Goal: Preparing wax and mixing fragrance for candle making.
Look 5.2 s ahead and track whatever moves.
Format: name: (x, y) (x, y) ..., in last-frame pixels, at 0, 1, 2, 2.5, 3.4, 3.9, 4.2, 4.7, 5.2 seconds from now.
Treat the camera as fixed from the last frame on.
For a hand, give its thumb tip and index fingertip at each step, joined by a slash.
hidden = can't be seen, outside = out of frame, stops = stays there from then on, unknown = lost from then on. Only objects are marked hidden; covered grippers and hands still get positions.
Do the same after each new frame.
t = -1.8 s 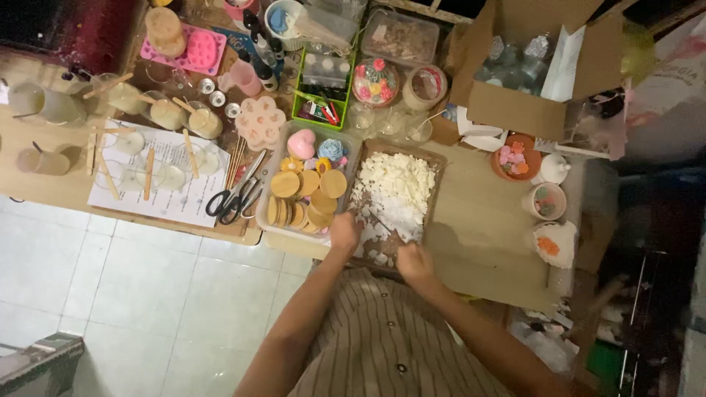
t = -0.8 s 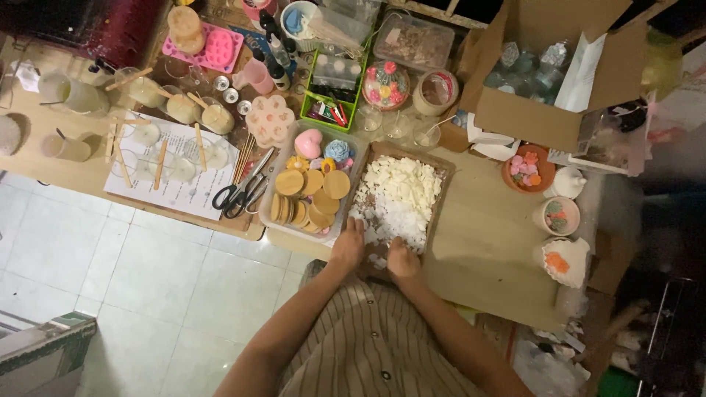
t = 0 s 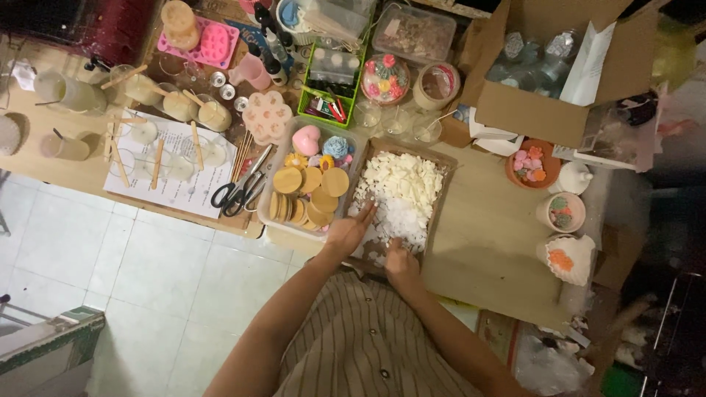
small kitchen knife: (381, 229) (375, 226) (384, 230) (384, 231) (392, 223) (386, 222) (384, 217) (384, 213) (378, 220)
left hand: (357, 227)/(373, 205) (354, 228)/(366, 207) (355, 229)/(373, 210) (344, 217)/(348, 186) (309, 243)/(295, 214) (305, 246)/(291, 217) (306, 248)/(291, 221) (298, 247)/(282, 225) (359, 231)/(366, 206)
right hand: (390, 248)/(395, 247) (382, 244)/(389, 246) (394, 252)/(396, 248) (391, 257)/(394, 254) (403, 240)/(410, 239) (392, 236)/(396, 237) (390, 236)/(394, 240) (396, 227)/(401, 230) (383, 231)/(389, 236)

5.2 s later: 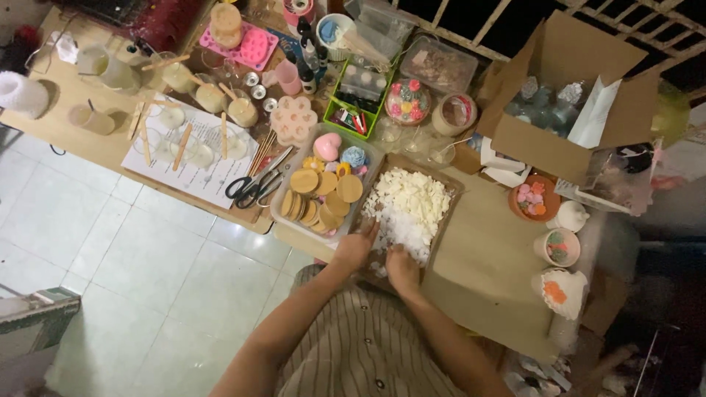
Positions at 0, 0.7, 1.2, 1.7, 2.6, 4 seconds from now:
small kitchen knife: (385, 236) (381, 238) (381, 233) (378, 230) (383, 231) (396, 265)
left hand: (365, 244)/(376, 220) (363, 240)/(370, 218) (360, 235)/(372, 210) (363, 228)/(373, 208) (360, 231)/(376, 209) (344, 227)/(340, 196)
right hand: (389, 247)/(394, 253) (385, 247)/(392, 252) (383, 245)/(389, 251) (385, 243)/(388, 250) (387, 241)/(390, 249) (406, 280)/(411, 275)

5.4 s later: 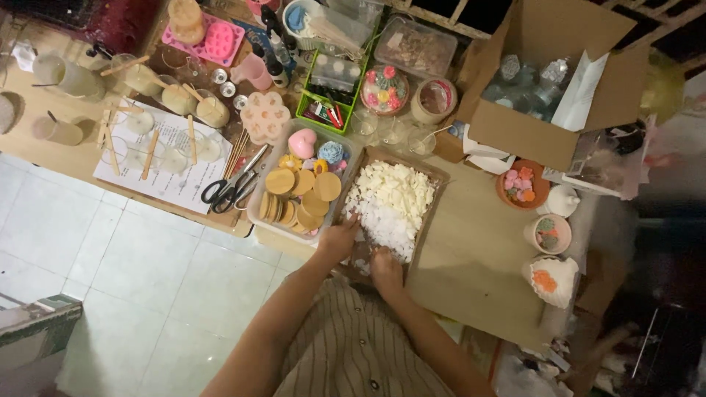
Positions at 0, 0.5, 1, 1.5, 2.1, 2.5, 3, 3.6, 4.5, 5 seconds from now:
small kitchen knife: (366, 238) (366, 238) (365, 239) (362, 236) (374, 248) (376, 249) (374, 243) (372, 240) (378, 239) (379, 238)
left hand: (350, 242)/(357, 218) (341, 246)/(352, 222) (344, 246)/(355, 221) (344, 236)/(352, 216) (325, 248)/(328, 218) (321, 255)/(321, 227) (353, 256)/(361, 230) (358, 247)/(364, 226) (292, 307)/(270, 272) (283, 319)/(256, 289)
right hand: (375, 255)/(382, 257) (373, 250)/(381, 254) (372, 250)/(379, 255) (369, 251)/(372, 254) (381, 259)/(387, 261) (378, 257)/(386, 259) (378, 254)/(387, 258) (377, 250)/(384, 256) (386, 242)/(398, 245) (382, 243)/(399, 256)

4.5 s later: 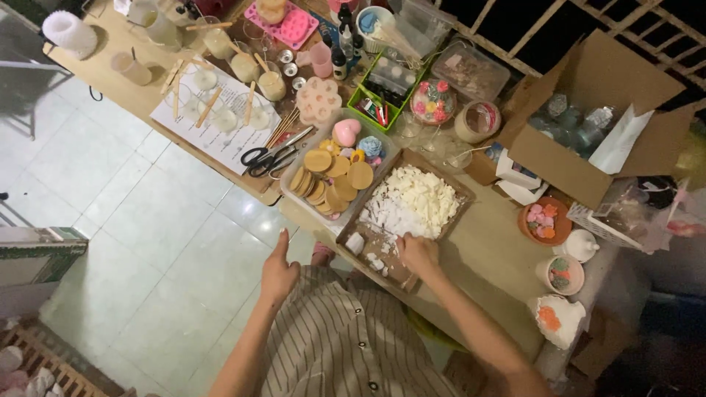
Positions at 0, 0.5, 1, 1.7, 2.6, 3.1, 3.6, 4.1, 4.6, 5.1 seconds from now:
small kitchen knife: (389, 233) (389, 235) (388, 234) (383, 239) (406, 259) (399, 257) (404, 254) (393, 263) stops
left hand: (294, 265)/(284, 227) (283, 275)/(266, 239) (281, 270)/(264, 236) (278, 272)/(262, 239) (278, 264)/(263, 231) (276, 270)/(259, 238) (270, 270)/(253, 239) (356, 281)/(367, 245) (371, 272)/(377, 245) (362, 259)/(362, 222)
right hand: (397, 237)/(406, 244) (391, 239)/(404, 257) (398, 248)/(404, 267) (389, 244)/(397, 257) (413, 266)/(420, 281) (409, 259)/(418, 270) (414, 265)/(425, 282) (406, 268)/(414, 278) (400, 265)/(409, 273) (402, 261)/(406, 270)

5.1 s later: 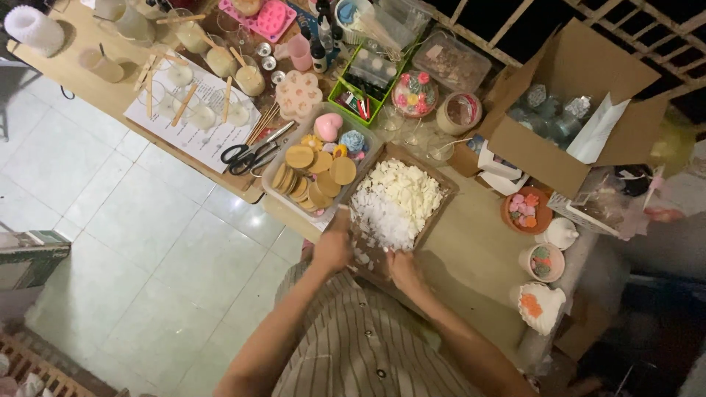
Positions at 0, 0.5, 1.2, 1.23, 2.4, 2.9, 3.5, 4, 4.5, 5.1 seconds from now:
small kitchen knife: (375, 247) (393, 227) (372, 260) (370, 260) (369, 246) (392, 243) (387, 247) (387, 255) (385, 246) (389, 228)
large white wax chunk: (335, 233) (335, 233) (335, 233) (335, 233) hidden hidden hidden hidden hidden (370, 222)
left hand: (347, 247)/(346, 210) (285, 255)/(274, 226) (275, 237)/(273, 211) (276, 235)/(273, 209) (359, 217)/(366, 198) (367, 225)/(368, 213) (370, 219)/(379, 209) (359, 230)/(370, 218) (357, 231)/(368, 215) (366, 230)/(371, 218)
right hand: (387, 248)/(391, 257) (404, 236)/(410, 257) (389, 269)/(396, 286) (387, 270)/(394, 286) (376, 259)/(382, 280) (404, 260)/(404, 279) (395, 261)/(397, 261) (393, 269)/(394, 280) (389, 262)/(396, 268) (407, 243)/(408, 252)

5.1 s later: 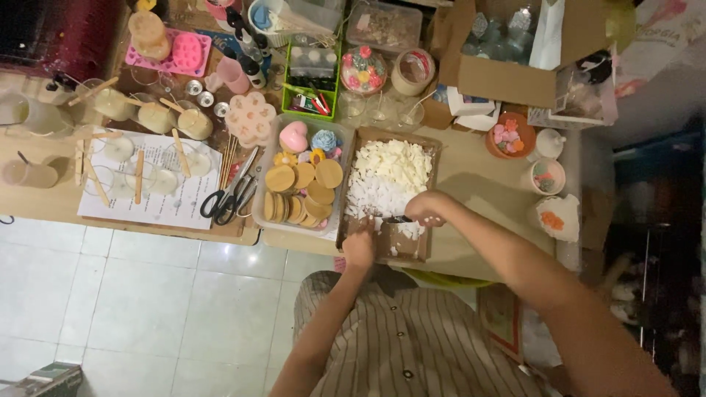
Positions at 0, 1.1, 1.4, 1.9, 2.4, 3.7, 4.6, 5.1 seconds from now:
small kitchen knife: (395, 219) (399, 234) (399, 241) (396, 232) (381, 225) (399, 234) (382, 223) (381, 223)
left hand: (375, 232)/(374, 218) (350, 219)/(343, 207) (357, 225)/(352, 214) (369, 233)/(370, 219) (366, 230)/(369, 223) (364, 224)/(363, 219) stops
right hand: (418, 225)/(422, 233) (413, 240)/(419, 244) (419, 254)/(422, 254) (414, 246)/(417, 244) (401, 229)/(401, 231) (415, 260)/(417, 261) (401, 226)/(402, 224) (399, 228)/(401, 225)

